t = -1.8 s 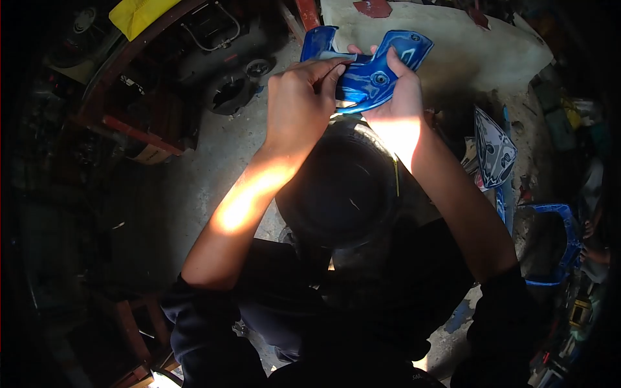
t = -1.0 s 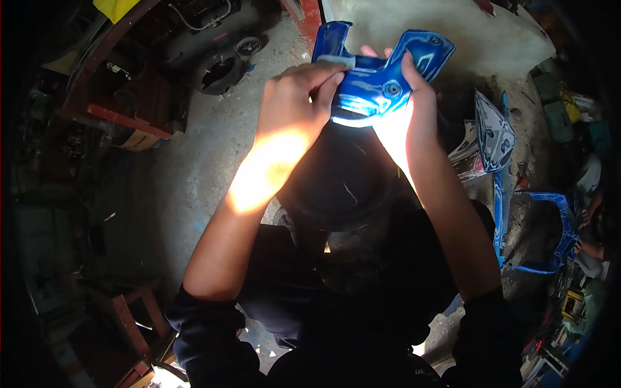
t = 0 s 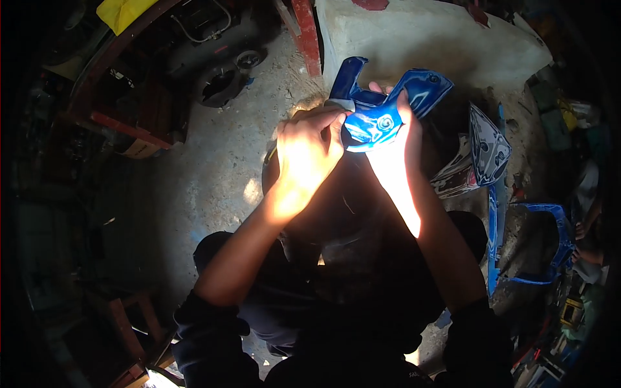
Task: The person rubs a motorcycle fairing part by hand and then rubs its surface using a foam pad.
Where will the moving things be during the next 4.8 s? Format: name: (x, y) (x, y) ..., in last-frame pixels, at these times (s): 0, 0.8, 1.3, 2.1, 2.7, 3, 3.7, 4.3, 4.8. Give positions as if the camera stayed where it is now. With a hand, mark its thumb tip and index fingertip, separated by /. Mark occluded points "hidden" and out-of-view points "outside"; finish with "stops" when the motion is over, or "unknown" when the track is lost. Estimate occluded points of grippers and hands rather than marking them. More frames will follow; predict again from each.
small gray foam pad: (342, 106) (338, 106) (334, 94) (340, 106) (346, 105) (348, 105) (344, 110) (362, 120) (354, 111)
left hand: (341, 119)/(341, 113) (337, 118)/(338, 111) (333, 111)/(336, 103) (340, 119)/(343, 108) (348, 126)/(349, 118) (346, 127)/(349, 118) (344, 133)/(348, 125) (362, 148)/(361, 136) (359, 142)/(358, 124)
right hand: (406, 91)/(386, 91) (407, 95)/(387, 91) (410, 90)/(389, 86) (409, 95)/(388, 92) (411, 94)/(390, 91) (415, 93)/(392, 90) (415, 94)/(391, 90) (405, 97)/(384, 86) (413, 92)/(393, 77)

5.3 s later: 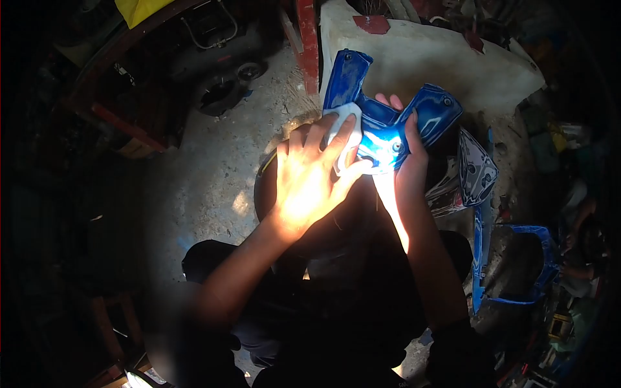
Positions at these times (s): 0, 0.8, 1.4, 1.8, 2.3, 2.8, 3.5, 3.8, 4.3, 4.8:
blue U-shaped fairing part: (383, 128) (372, 129) (360, 129) (367, 129) (369, 131) (361, 138) (357, 138) (363, 134) (358, 139) (360, 133)
small gray foam pad: (345, 124) (346, 109) (330, 116) (336, 122) (337, 125) (332, 124) (327, 125) (332, 128) (326, 126) (329, 120)
left hand: (361, 161)/(347, 119) (347, 142)/(350, 113) (354, 149)/(348, 121) (348, 151)/(346, 128) (356, 152)/(356, 133) (346, 149)/(346, 129) (347, 152)/(346, 135) (349, 151)/(348, 135) (346, 146)/(343, 133) (350, 144)/(348, 131)
right hand: (419, 112)/(389, 95) (396, 118)/(362, 111) (369, 115)/(351, 118) (369, 113)/(357, 122) (366, 119)/(360, 127) (362, 122)/(357, 129) (358, 123)/(352, 132) (363, 118)/(355, 129) (364, 118)/(353, 134) (364, 115)/(349, 134)

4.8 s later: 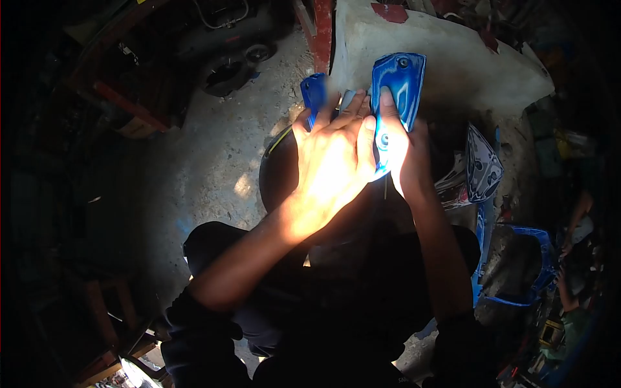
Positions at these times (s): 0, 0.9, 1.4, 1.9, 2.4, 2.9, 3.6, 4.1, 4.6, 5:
blue U-shaped fairing part: (379, 116) (373, 111) (376, 113) (378, 110) (386, 110) (375, 108) (389, 111) (400, 109) (398, 114) (383, 117)
small gray foam pad: (349, 100) (342, 94) (348, 95) (350, 95) (358, 102) (385, 120) (367, 97) (366, 95) (368, 102) (359, 91)
left hand: (371, 125)/(367, 113) (364, 116)/(361, 104) (368, 122)/(366, 107) (365, 118)/(365, 107) (372, 134)/(372, 111) (389, 153)/(391, 130) (382, 134)/(374, 101) (373, 125)/(367, 98) (375, 135)/(369, 106) (368, 122)/(361, 99)
right hand: (386, 97)/(367, 117) (378, 105)/(375, 118) (380, 102)/(373, 117) (401, 92)/(383, 98) (405, 92)/(388, 109) (431, 87)/(405, 92) (425, 91)/(407, 93) (433, 91)/(411, 97) (430, 94)/(411, 110) (421, 94)/(404, 112)

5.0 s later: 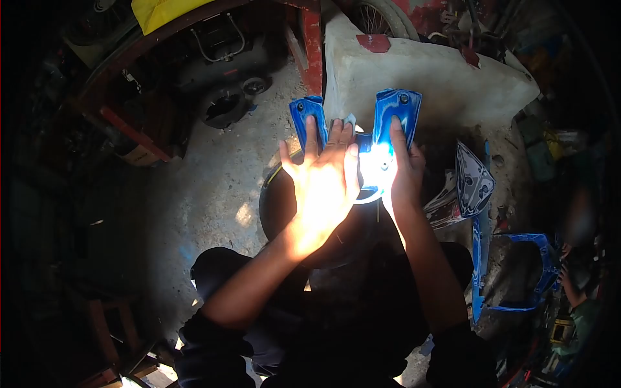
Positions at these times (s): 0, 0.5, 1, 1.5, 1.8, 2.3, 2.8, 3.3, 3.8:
small gray foam pad: (344, 125) (362, 136) (357, 135) (353, 145) (347, 146) (352, 144) (364, 137) (357, 138) (360, 141)
left hand: (353, 153)/(347, 131) (372, 169)/(370, 141) (373, 170)/(367, 144) (369, 174)/(365, 152) (367, 168)/(357, 144) (373, 160)/(364, 146) (377, 162)/(371, 137) (361, 166)/(360, 141) (374, 171)/(371, 145)
right hand: (399, 122)/(386, 140) (411, 118)/(384, 130) (405, 119)/(380, 134) (398, 121)/(376, 137) (390, 125)/(368, 139) (392, 129)/(375, 147) (400, 123)/(380, 133) (411, 121)/(389, 127) (410, 122)/(385, 124)

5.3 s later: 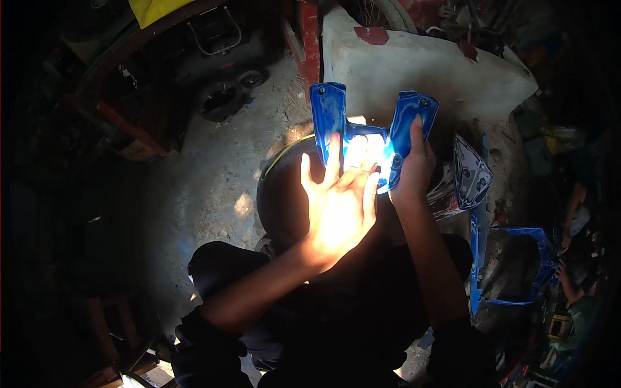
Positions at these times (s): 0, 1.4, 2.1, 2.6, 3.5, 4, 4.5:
blue U-shaped fairing part: (372, 138) (380, 143) (392, 136) (387, 140) (391, 134) (383, 133) (384, 132)
small gray foam pad: (366, 149) (352, 133) (367, 152) (349, 132) (349, 128) (335, 111) (358, 123)
left hand: (373, 179)/(374, 151) (359, 163)/(364, 135) (361, 173)/(365, 148) (357, 156)/(356, 139) (353, 156)/(353, 133) (340, 133)/(336, 114) (365, 156)/(361, 125)
right hand: (422, 117)/(396, 124) (429, 120)/(400, 120) (427, 119)/(395, 121) (431, 121)/(401, 124) stops

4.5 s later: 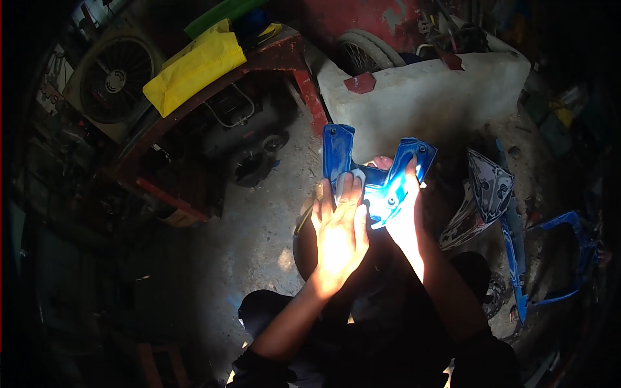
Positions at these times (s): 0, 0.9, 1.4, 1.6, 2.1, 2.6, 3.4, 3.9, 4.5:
blue U-shaped fairing part: (377, 181) (360, 197) (362, 196) (358, 200) (358, 204) (369, 176) (361, 208) (365, 210) (364, 214)
small gray foam pad: (351, 181) (306, 167) (315, 166) (290, 163) (308, 170) (373, 195) (338, 170) stops
left hand: (362, 208)/(355, 182) (315, 185)/(312, 164) (324, 188)/(317, 164) (306, 185)/(296, 160) (318, 192)/(313, 168) (380, 226)/(383, 196) (347, 197)/(346, 174) (348, 196)/(347, 171) (352, 200)/(350, 172)
right hand: (417, 158)/(381, 162) (407, 164)/(376, 171) (407, 163)/(377, 173) (400, 161)/(371, 175) (398, 166)/(363, 179) (410, 167)/(374, 176) (410, 175)/(376, 182) (416, 175)/(384, 180) (409, 172)/(377, 178)

